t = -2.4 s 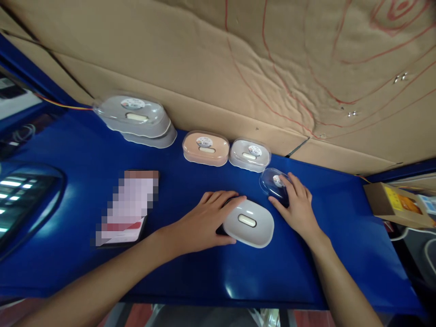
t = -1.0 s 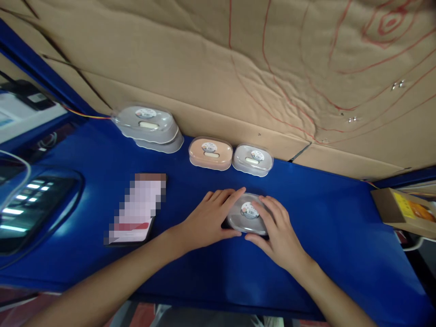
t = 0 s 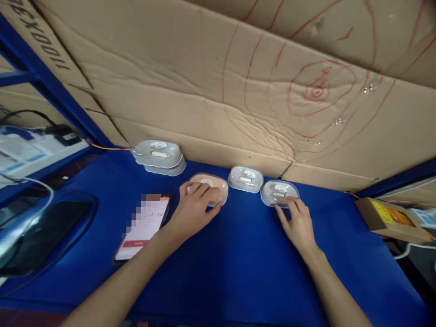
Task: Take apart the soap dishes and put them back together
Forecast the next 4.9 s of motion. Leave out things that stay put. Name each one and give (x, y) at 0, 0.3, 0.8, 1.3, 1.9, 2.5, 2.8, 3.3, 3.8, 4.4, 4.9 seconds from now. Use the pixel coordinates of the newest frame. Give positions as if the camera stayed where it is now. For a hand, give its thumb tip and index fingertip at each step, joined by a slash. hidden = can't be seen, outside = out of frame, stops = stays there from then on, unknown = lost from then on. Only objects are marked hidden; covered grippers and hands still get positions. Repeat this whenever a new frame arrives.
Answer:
clear soap dish lid with sticker: (207, 188) (209, 207) (209, 194) (210, 184) stops
peach slotted soap tray: (207, 192) (211, 210) (225, 233) (231, 235) (235, 232) (226, 215) (224, 213) (223, 212) stops
cream soap dish base: hidden hidden (226, 232) (231, 235) (230, 250) (233, 241) (223, 250) (223, 250) (223, 246) stops
left hand: (219, 201)/(221, 194) (214, 224)/(221, 201) (218, 206)/(214, 183) (239, 262)/(246, 223) (243, 236)/(238, 219) (230, 231)/(231, 211) (228, 230)/(229, 213) (226, 230)/(228, 209) (221, 213)/(219, 221) (239, 253)/(237, 220) (225, 224)/(229, 216)
right hand: (279, 207)/(279, 200) (260, 223)/(256, 213) (242, 257)/(232, 250) (243, 253)/(235, 250) (256, 249)/(245, 245) (251, 248)/(243, 245) (239, 267)/(234, 261) (240, 271)/(233, 263) (256, 249)/(259, 259) (253, 247)/(256, 258) (243, 267)/(244, 260)

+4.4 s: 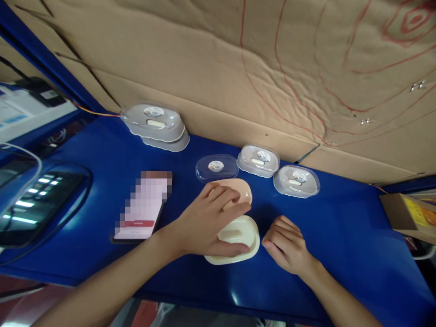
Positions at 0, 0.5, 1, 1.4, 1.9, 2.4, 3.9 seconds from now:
clear soap dish lid with sticker: (217, 168) (217, 168) (217, 168) (217, 168) (217, 168) (215, 177) (245, 203)
peach slotted soap tray: (230, 194) (230, 195) (240, 201) (234, 213) (236, 213) (233, 215) (245, 206)
cream soap dish base: (232, 240) (231, 239) (244, 226) (239, 220) (235, 213) (234, 215) (244, 207)
left hand: (250, 249)/(249, 210) (234, 211)/(238, 202) (244, 217)/(243, 217) (242, 237)/(255, 224) (243, 242)/(255, 211) (216, 188)/(208, 175) (245, 226)/(244, 192)
right hand: (265, 240)/(267, 251) (252, 259)/(253, 251) (272, 217)/(266, 212) (253, 239)/(249, 215) (255, 232)/(250, 218) (257, 232)/(251, 216) (260, 225)/(263, 199)

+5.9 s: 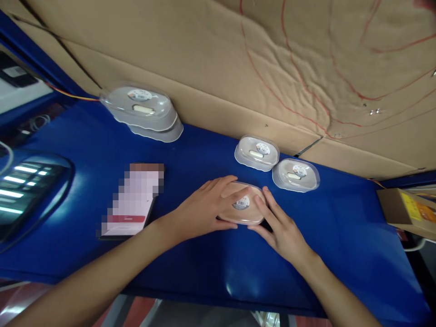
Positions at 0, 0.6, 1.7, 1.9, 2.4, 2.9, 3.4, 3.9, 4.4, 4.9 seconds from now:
clear soap dish lid with sticker: (296, 174) (296, 174) (277, 192) (265, 206) (279, 190) (296, 165) stops
light gray slotted soap tray: (296, 176) (296, 176) (276, 196) (263, 211) (256, 238) (256, 226) (262, 225) (272, 200) (296, 190) (296, 190)
cream soap dish base: (294, 177) (294, 177) hidden hidden (254, 236) (257, 226) (252, 240) (250, 243) (259, 229) (284, 222)
clear soap dish lid with sticker: (242, 202) (238, 199) (208, 144) stops
peach slotted soap tray: (242, 205) (238, 202) (208, 149) stops
cream soap dish base: (256, 155) (256, 155) (256, 155) (256, 155) (256, 155) (256, 155) (256, 155) (256, 155) (256, 155) (249, 176)
left hand: (233, 226)/(250, 192) (231, 220)/(239, 188) (224, 188)/(232, 165) (240, 225)/(251, 185) (232, 259)/(254, 211) (242, 248)/(255, 197) (234, 244)/(257, 202) (228, 251)/(253, 221) (242, 240)/(252, 215) (253, 177)/(266, 158)
right hand: (253, 225)/(257, 198) (254, 223)/(260, 193) (273, 207)/(276, 190) (262, 231)/(260, 209) (276, 202)/(279, 187) (252, 255)/(248, 216) (263, 237)/(262, 209) (267, 216)/(267, 196) (251, 245)/(251, 207) (282, 235)/(268, 213)

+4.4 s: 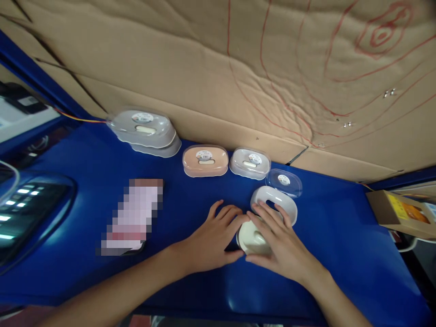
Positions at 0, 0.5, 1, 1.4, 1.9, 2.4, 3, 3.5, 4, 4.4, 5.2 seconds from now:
light gray slotted soap tray: (274, 205) (274, 205) (274, 205) (274, 205) (274, 205) (274, 205) (274, 205) (274, 205) (289, 194) stops
cream soap dish base: (257, 238) (285, 231) (291, 232) stops
clear soap dish lid with sticker: (251, 162) (254, 164) (242, 205) (252, 175) (254, 169) stops
gray slotted soap tray: (249, 165) (252, 167) (238, 211) (235, 221) (239, 221) (240, 215) (243, 201) (242, 196) (247, 189) stops
cream soap dish base: (249, 165) (244, 185) (237, 211) (236, 222) (240, 221) (238, 227) (222, 258) (233, 236) (238, 224) stops
left hand: (241, 250)/(249, 223) (248, 187)/(259, 168) (243, 218)/(245, 191) (249, 190)/(258, 171) (243, 252)/(257, 204) (246, 213)/(242, 201) (243, 224)/(248, 205) (228, 237)/(244, 208) (235, 225)/(243, 198) (236, 224)/(243, 200) (235, 209)/(239, 189)
right hand: (249, 254)/(248, 216) (279, 242)/(264, 221) (260, 234)/(253, 217) (250, 244)/(245, 233) (252, 241)/(247, 232) (261, 235)/(252, 226) (238, 281)/(226, 276) (243, 260)/(239, 252) (272, 206)/(272, 191) (268, 208)/(269, 192) (246, 275)/(260, 270)

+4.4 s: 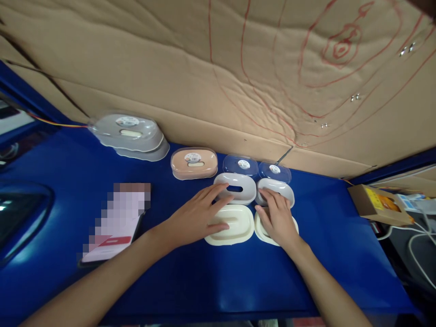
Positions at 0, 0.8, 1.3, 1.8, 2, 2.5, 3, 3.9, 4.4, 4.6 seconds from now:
clear soap dish lid with sticker: (240, 166) (240, 166) (240, 166) (240, 166) (240, 166) (240, 166) (240, 166) (240, 177) (237, 218) (235, 218)
gray slotted soap tray: (235, 189) (236, 190) (236, 196) (234, 189) (236, 199) (233, 222) (232, 219) (229, 220) (234, 225) (233, 225)
cream soap dish base: (230, 224) (230, 224) (220, 249) (228, 230) (232, 227) (232, 222) (230, 219) (230, 220) hidden hidden
left hand: (227, 224)/(233, 200) (225, 209)/(229, 189) (225, 208)/(225, 193) (224, 201)/(222, 192) (227, 213)/(225, 203) (220, 246)/(236, 210) (224, 242)/(237, 205) (242, 190)/(242, 172) (229, 241)/(237, 216) (228, 244)/(238, 214)
right hand: (258, 206)/(258, 191) (236, 272)/(250, 267) (235, 260)/(239, 248) (234, 251)/(232, 241) (245, 241)/(243, 232) (236, 248)/(229, 225) (235, 249)/(229, 224) (240, 243)/(234, 234) (240, 246)/(242, 216) (238, 244)/(237, 214)

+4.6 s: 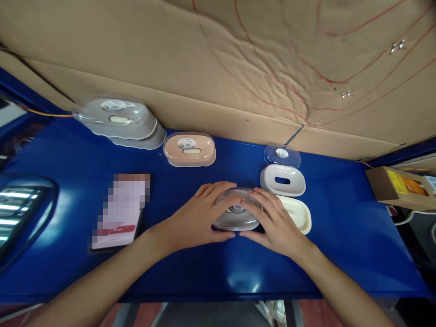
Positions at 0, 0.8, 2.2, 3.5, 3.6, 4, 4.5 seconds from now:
cream soap dish base: (290, 214) (290, 214) (290, 214) (290, 214) (290, 214) (290, 214) (253, 214)
clear soap dish lid with sticker: (236, 207) (240, 205) (237, 205) (235, 198) (237, 191) (237, 149) (237, 148)
gray slotted soap tray: (236, 213) (240, 209) (238, 209) (235, 203) (237, 194) (236, 153) (237, 152)
left hand: (232, 231)/(241, 202) (229, 224)/(244, 203) (229, 224)/(241, 197) (237, 219)/(239, 188) (239, 208)/(241, 184) (245, 180)/(256, 162) (243, 229)/(244, 219)
right hand: (241, 231)/(240, 202) (241, 233)/(248, 208) (248, 225)/(243, 203) (247, 218)/(242, 192) (247, 218)/(246, 190) (283, 192)/(276, 187) (272, 195)/(267, 184)

